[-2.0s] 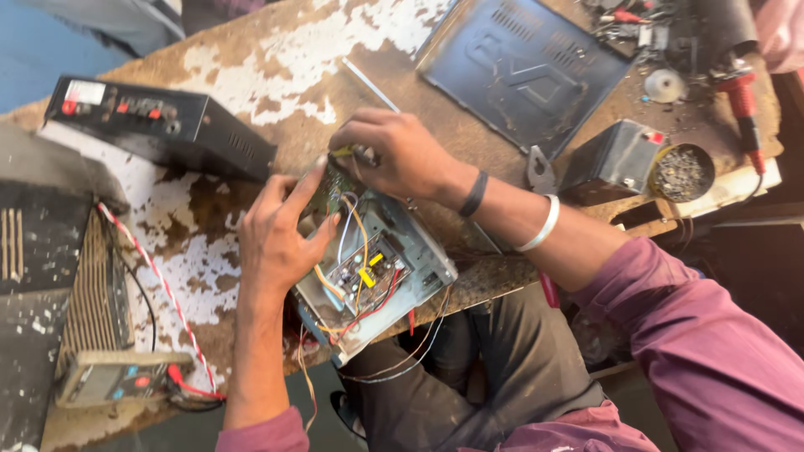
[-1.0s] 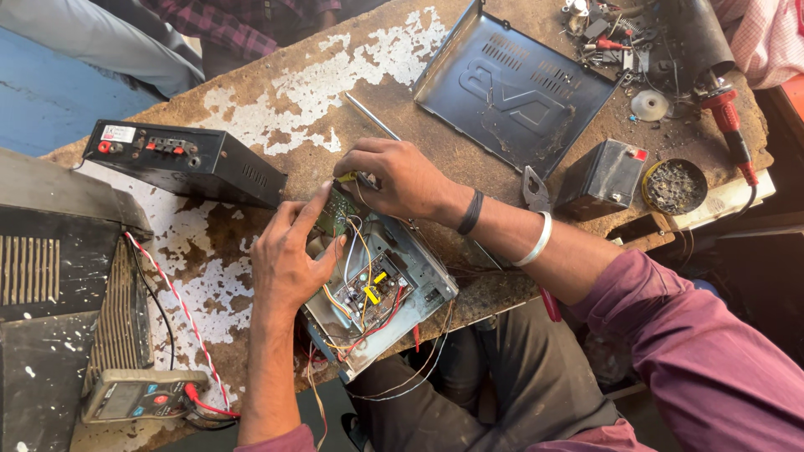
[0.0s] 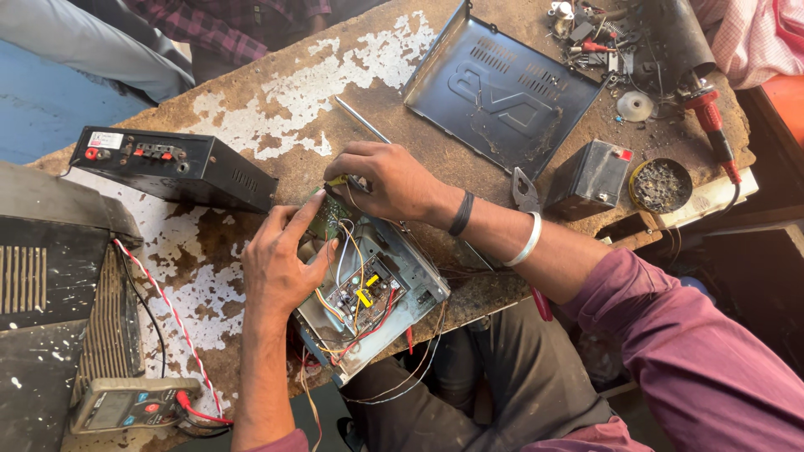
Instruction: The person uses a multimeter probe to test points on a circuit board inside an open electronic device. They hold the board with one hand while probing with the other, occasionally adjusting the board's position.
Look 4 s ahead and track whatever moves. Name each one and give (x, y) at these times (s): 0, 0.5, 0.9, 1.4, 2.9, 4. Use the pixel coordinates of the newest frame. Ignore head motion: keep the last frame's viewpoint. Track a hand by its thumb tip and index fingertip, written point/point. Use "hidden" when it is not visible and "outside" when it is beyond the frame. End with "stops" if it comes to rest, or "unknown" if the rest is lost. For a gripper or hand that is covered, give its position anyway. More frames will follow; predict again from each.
small green circuit board: (329, 217) (329, 217) (329, 216) (331, 212) (257, 186) (277, 179)
yellow probe plug with thin wire: (337, 182) (339, 180) (338, 179) (342, 176) (295, 153) (299, 138)
left hand: (333, 244)/(321, 191) (336, 243)/(323, 190) (336, 244)/(321, 187) (338, 241)/(321, 182) (276, 214)/(237, 161) (294, 212)/(262, 145)
right hand: (339, 193)/(332, 178) (340, 191)/(333, 177) (341, 191)/(334, 177) (345, 189)/(336, 174) (278, 163)/(262, 144) (294, 154)/(284, 135)

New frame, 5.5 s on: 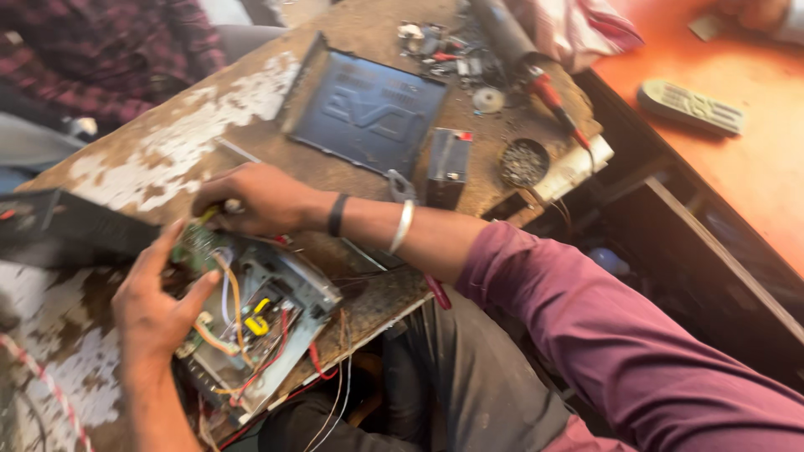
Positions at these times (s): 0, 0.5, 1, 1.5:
small green circuit board: (197, 247) (212, 247) (225, 252) (227, 246)
yellow probe plug with thin wire: (210, 213) (226, 196) (240, 192) (245, 196)
left hand: (219, 274)/(178, 222) (235, 268)/(188, 222) (246, 277)/(211, 230) (254, 273)/(222, 231)
right hand: (194, 230)/(176, 214) (222, 210)/(221, 196) (248, 202)/(241, 193) (248, 204)/(251, 191)

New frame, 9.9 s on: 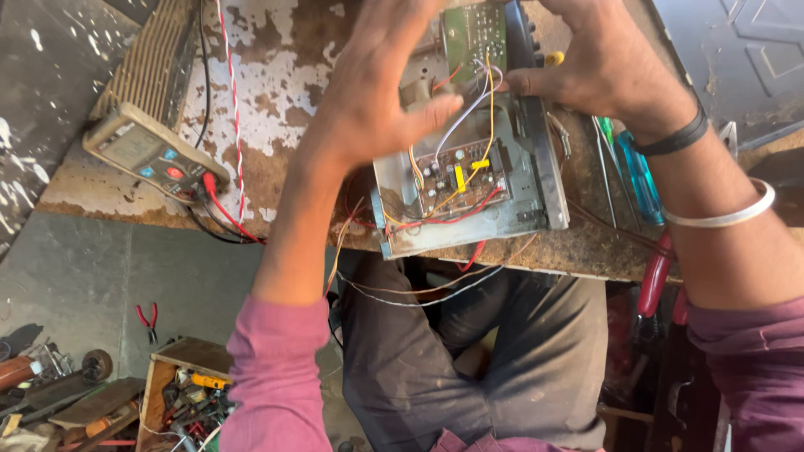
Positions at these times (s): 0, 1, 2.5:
left hand: (467, 100)/outside (412, 84)/(471, 38) (440, 106)/(459, 17)
right hand: (509, 91)/(507, 1) (493, 98)/outside (499, 95)/(518, 12)

